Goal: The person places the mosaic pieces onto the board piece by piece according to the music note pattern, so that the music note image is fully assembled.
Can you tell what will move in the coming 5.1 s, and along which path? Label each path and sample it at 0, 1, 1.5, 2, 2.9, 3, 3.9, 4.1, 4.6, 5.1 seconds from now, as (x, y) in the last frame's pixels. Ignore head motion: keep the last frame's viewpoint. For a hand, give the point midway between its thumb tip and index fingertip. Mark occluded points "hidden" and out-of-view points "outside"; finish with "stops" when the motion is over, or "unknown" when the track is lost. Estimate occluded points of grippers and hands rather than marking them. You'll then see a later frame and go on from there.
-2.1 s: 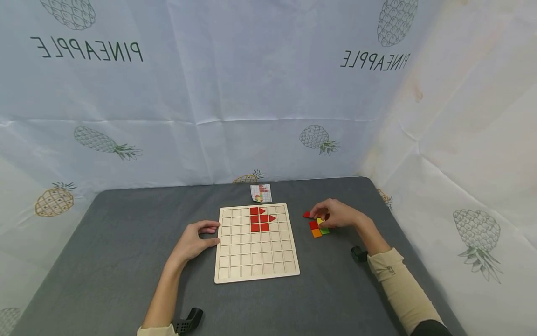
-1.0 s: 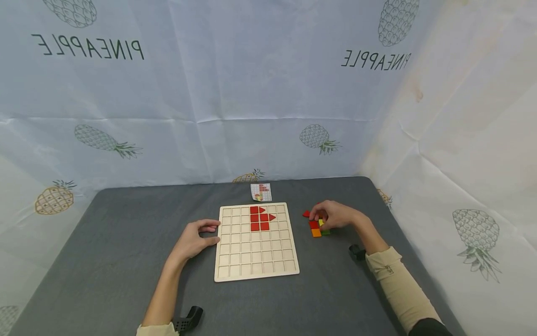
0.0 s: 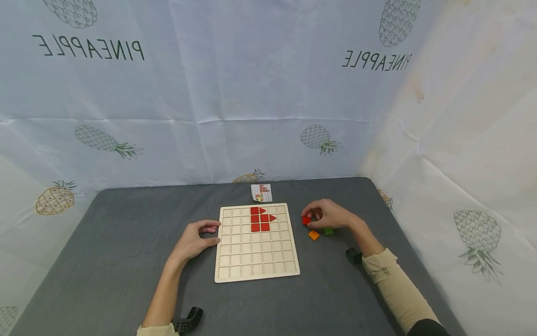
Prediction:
red square tile: (306, 220) (274, 226) stops
red triangle tile: hidden (334, 209) (334, 209) (334, 209) (334, 209) (335, 209) (334, 206) (330, 204) (302, 207) (286, 222)
right hand: (306, 224) (274, 231) (279, 227) (315, 210) (335, 212) (335, 211) (334, 210) (329, 208) (303, 211) (283, 227)

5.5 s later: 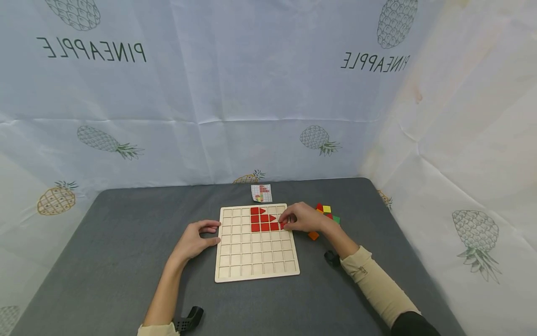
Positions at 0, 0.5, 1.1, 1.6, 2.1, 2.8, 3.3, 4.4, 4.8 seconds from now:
orange square tile: (319, 213) (319, 213) (319, 213) (319, 213) (318, 213) (296, 213) (266, 227) (256, 237) (256, 237)
right hand: (281, 228) (293, 215) (319, 213) (318, 216) (317, 217) (294, 216) (264, 232) (259, 236) (285, 221)

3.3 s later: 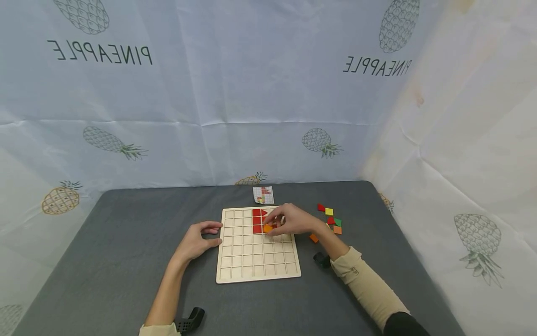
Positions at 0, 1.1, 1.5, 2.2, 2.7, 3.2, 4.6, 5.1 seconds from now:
orange square tile: (268, 229) (257, 239) stops
light green square tile: (330, 234) (330, 234) (330, 234) (330, 234) (330, 236) (330, 238) (264, 245) (258, 248)
right hand: (265, 234) (261, 237) (287, 222) (324, 233) (333, 240) (331, 241) (261, 252) (255, 254)

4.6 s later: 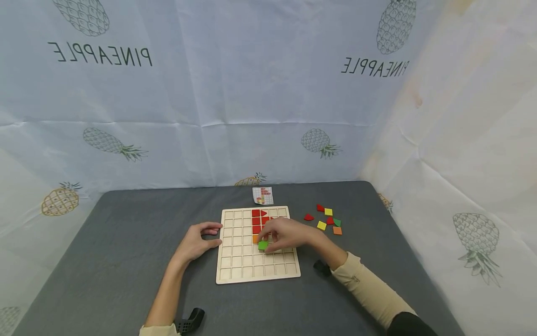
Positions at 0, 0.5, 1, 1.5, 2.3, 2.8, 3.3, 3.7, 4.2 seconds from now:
orange square tile: (314, 238) (314, 238) (314, 238) (314, 238) (314, 238) (315, 238) (308, 235) (292, 234) (261, 252)
right hand: (261, 252) (255, 254) (268, 240) (297, 223) (315, 238) (315, 241) (307, 239) (289, 240) (259, 259)

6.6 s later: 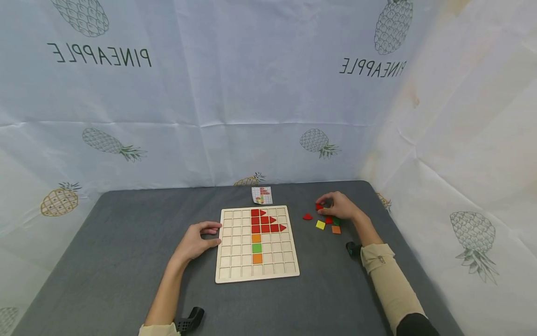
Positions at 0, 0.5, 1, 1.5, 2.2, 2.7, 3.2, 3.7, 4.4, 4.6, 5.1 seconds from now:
red quarter-circle tile: (319, 206) (319, 206) (316, 202) (312, 201) (287, 213) (266, 236) (256, 266) stops
right hand: (318, 210) (318, 211) (315, 208) (309, 204) (283, 219) (263, 244) (254, 272) (255, 272) (256, 274) (256, 274) (274, 243)

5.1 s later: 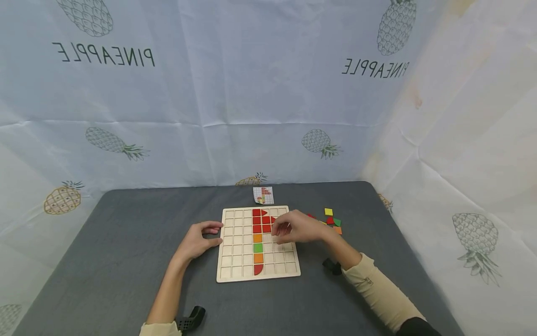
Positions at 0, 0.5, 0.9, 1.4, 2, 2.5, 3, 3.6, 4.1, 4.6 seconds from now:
yellow square tile: (322, 225) (322, 225) (322, 224) (319, 224) (299, 224) (262, 249) (248, 268) stops
right hand: (275, 243) (309, 227) (321, 229) (320, 228) (298, 228) (260, 255) (246, 275) (252, 267) (293, 224) (323, 212)

